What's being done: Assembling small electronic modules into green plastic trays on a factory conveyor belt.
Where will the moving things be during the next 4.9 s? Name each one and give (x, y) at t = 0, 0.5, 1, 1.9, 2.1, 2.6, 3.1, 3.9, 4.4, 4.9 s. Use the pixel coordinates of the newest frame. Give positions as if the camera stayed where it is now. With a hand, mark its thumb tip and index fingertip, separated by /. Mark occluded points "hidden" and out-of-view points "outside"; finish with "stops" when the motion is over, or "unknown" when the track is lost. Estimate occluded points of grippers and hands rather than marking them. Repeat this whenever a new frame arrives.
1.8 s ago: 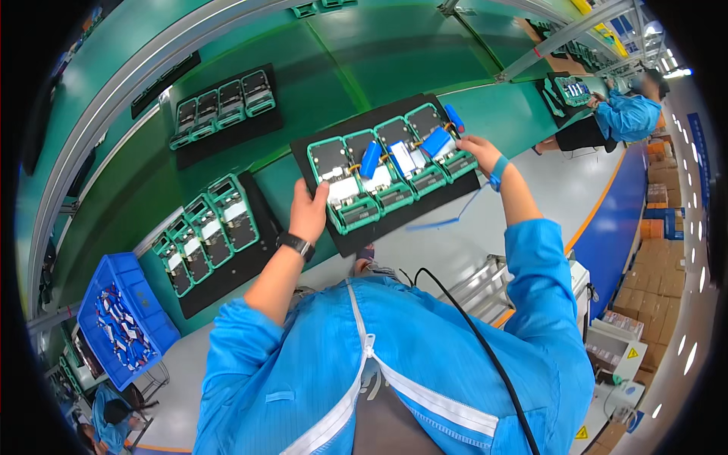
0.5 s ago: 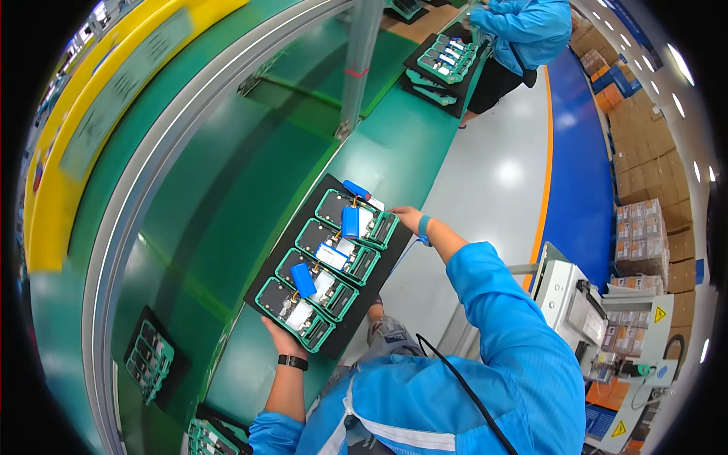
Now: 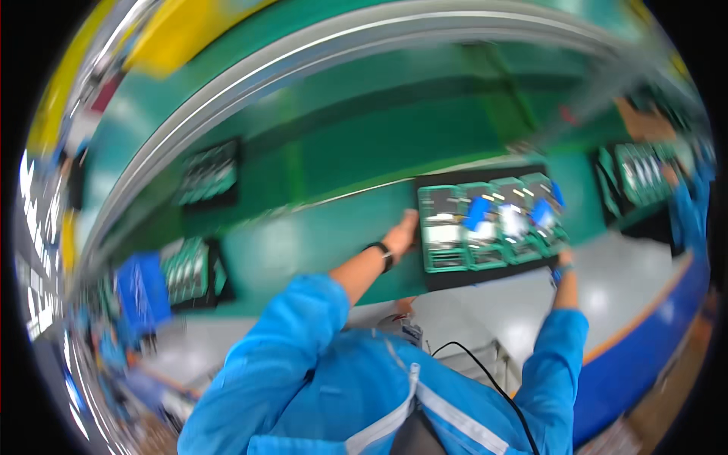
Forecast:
blue battery pack: hidden hidden hidden (151, 290) (163, 292) (181, 299) (226, 269) (229, 263) (217, 261) (193, 259)
left hand: (410, 212)/(417, 223) (217, 282)/(221, 280) (173, 296)/(172, 294) (148, 288)/(153, 290) (163, 298)/(166, 299) (182, 290)/(188, 294) (154, 269)/(156, 267) (173, 291)/(172, 283) (172, 287)/(170, 280) (158, 282)/(160, 273)
right hand: (554, 240)/(550, 234) (506, 297)/(504, 299) (360, 305)/(365, 304) (217, 279)/(219, 271) (176, 300)/(170, 287) (188, 294)/(192, 295) (225, 258)/(231, 258) (228, 256)/(236, 250) (216, 252)/(221, 249) (165, 277)/(169, 271)

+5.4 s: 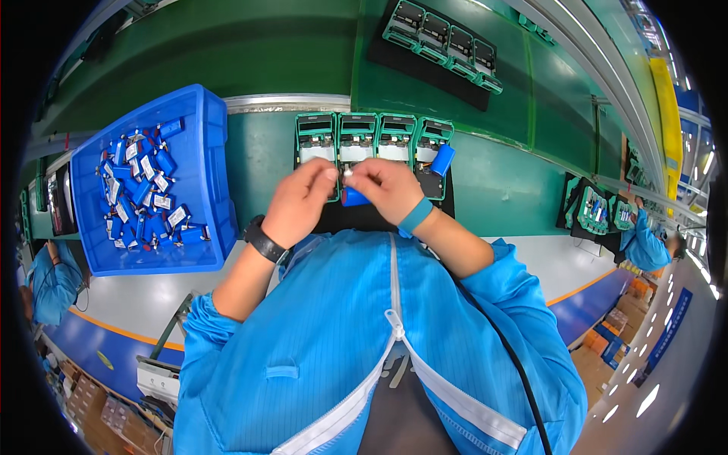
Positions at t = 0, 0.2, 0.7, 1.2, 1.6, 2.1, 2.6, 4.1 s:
blue battery pack: (355, 197) (356, 207) (400, 179) (411, 170) (405, 175) (407, 149) stops
blue battery pack: hidden hidden hidden hidden hidden (246, 191) (372, 191) (342, 155)
left hand: (331, 176)/(334, 177) (344, 194)/(341, 199) (160, 178)/(151, 168) (176, 201)/(177, 195) (157, 194)/(157, 192) (229, 190)/(227, 183) (298, 175)/(292, 163) (178, 192)/(176, 184)
right hand: (351, 181)/(352, 184) (351, 198)/(354, 190) (391, 161)/(392, 164) (390, 166)/(400, 158) (387, 169)/(400, 160) (318, 173)/(317, 152) (347, 177)/(348, 179) (328, 165)/(327, 144)

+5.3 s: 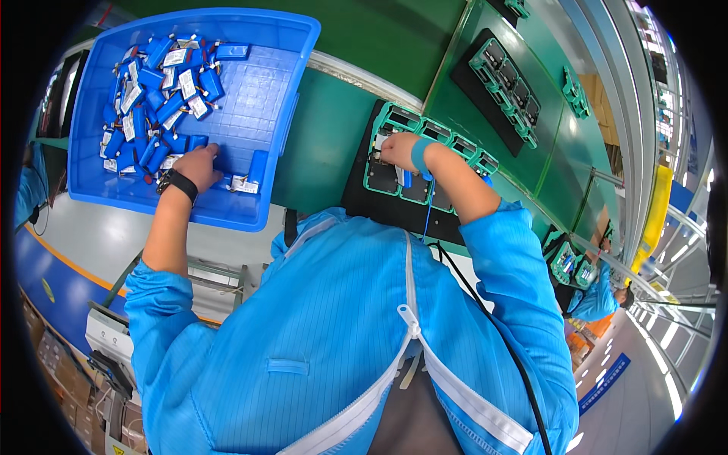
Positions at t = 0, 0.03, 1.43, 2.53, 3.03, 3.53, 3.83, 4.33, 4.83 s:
black tray of four green housings: (423, 167) (423, 167) (430, 181) (509, 225) (531, 234) stops
blue battery pack: (487, 181) (487, 181) (497, 194) (535, 243) hidden hidden hidden (543, 249) (543, 249)
blue battery pack: hidden hidden (459, 177) (521, 232) hidden hidden hidden hidden hidden
blue battery pack: hidden hidden (438, 162) (513, 222) hidden hidden hidden hidden hidden
blue battery pack: (406, 176) (405, 176) (412, 151) (501, 222) hidden hidden hidden hidden hidden
left hand: (215, 177)/(215, 152) (216, 177)/(215, 152) (382, 135)/(372, 129) (511, 218)/(504, 206) (172, 138)/(144, 120) (154, 77)/(133, 72) (218, 123)/(200, 92) (199, 97)/(189, 90) (234, 145)/(239, 123)
right hand: (384, 158)/(390, 164) (384, 159)/(391, 164) (471, 196)/(472, 189) (527, 248)/(529, 245) (498, 234)/(495, 233) (493, 259)/(491, 261) (486, 228)/(483, 230) (476, 210)/(476, 204) (450, 207)/(450, 199)

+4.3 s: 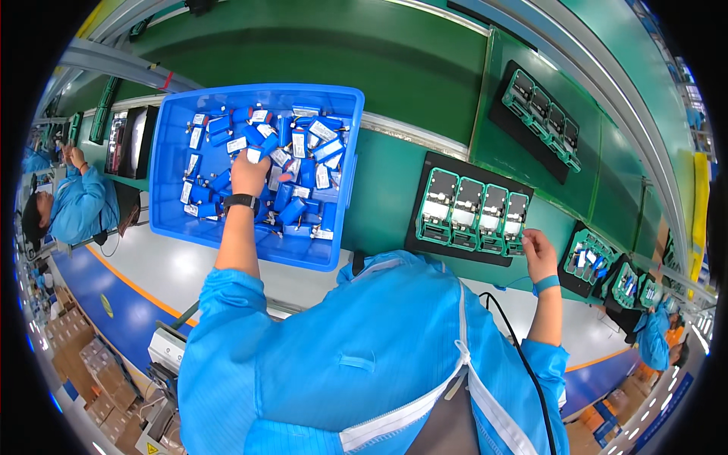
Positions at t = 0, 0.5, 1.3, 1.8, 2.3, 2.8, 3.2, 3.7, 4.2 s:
blue battery pack: hidden hidden (460, 249) (491, 286) (521, 237) (515, 236) (522, 232) (523, 228) (523, 224)
blue battery pack: hidden hidden (442, 247) (478, 253) (397, 211) (399, 222) (411, 220) (450, 219) (480, 244)
left hand: (269, 157)/(259, 151) (305, 197)/(308, 178) (455, 259)/(445, 244) (487, 262)/(485, 250) (412, 213)/(404, 210) (413, 226)/(406, 222) (425, 220)/(418, 221) (450, 199)/(451, 202) (477, 214)/(476, 209)
right hand: (526, 240)/(526, 234) (500, 240)/(500, 233) (476, 232)/(467, 229) (487, 269)/(482, 268) (522, 217)/(520, 218) (520, 215)/(519, 216) (516, 214)/(526, 217) (502, 236)/(506, 220) (486, 227)/(477, 229)

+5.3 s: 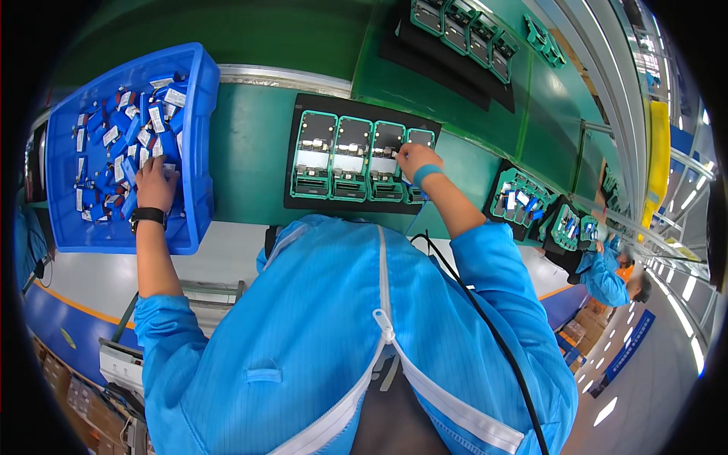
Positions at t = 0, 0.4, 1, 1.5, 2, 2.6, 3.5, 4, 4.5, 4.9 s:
blue battery pack: (407, 176) (409, 173) (413, 168) (417, 162) stops
blue battery pack: hidden hidden (159, 151) (376, 209) (383, 226) (336, 221) (367, 183) (377, 171) stops
left hand: (168, 171)/(160, 154) (164, 174)/(160, 157) (151, 154)/(151, 143) (352, 195)/(363, 191) (365, 208)/(368, 205) (304, 187)/(304, 182) (188, 163)/(175, 147) (180, 151)/(170, 140) stops
right hand: (400, 156)/(402, 158) (396, 152)/(403, 150) (401, 150)/(417, 137) (384, 190)/(380, 167) (380, 202)/(374, 197) (334, 188)/(330, 194) (362, 153)/(373, 155) (374, 151)/(377, 154) (372, 150)/(373, 152) (365, 147)/(375, 148)

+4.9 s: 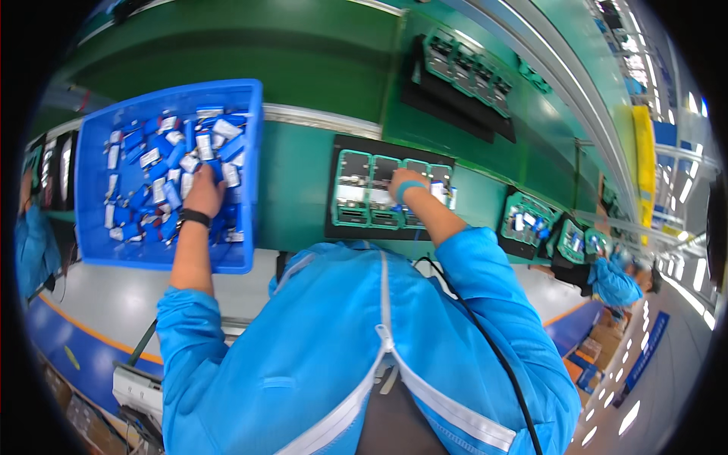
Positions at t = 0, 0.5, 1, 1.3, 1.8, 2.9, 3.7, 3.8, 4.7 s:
blue battery pack: (406, 205) (409, 203) (415, 201) (421, 200) (421, 200) hidden hidden hidden hidden
blue battery pack: hidden hidden hidden (285, 189) (363, 231) (377, 198) (376, 206) (382, 205) (373, 196)
left hand: (223, 183)/(213, 170) (221, 164)/(218, 144) (219, 150)/(219, 146) (277, 183)/(278, 178) (348, 212)/(348, 209) (225, 160)/(222, 154) (343, 197)/(336, 199) (339, 196)/(331, 195) (337, 215)/(331, 205)
right hand: (394, 185)/(401, 185) (398, 189)/(415, 173) (393, 188)/(402, 180) (344, 201)/(343, 175) (354, 216)/(352, 218) (370, 187)/(376, 188) (366, 195)/(367, 198) (373, 190)/(374, 193) (356, 186)/(373, 187)

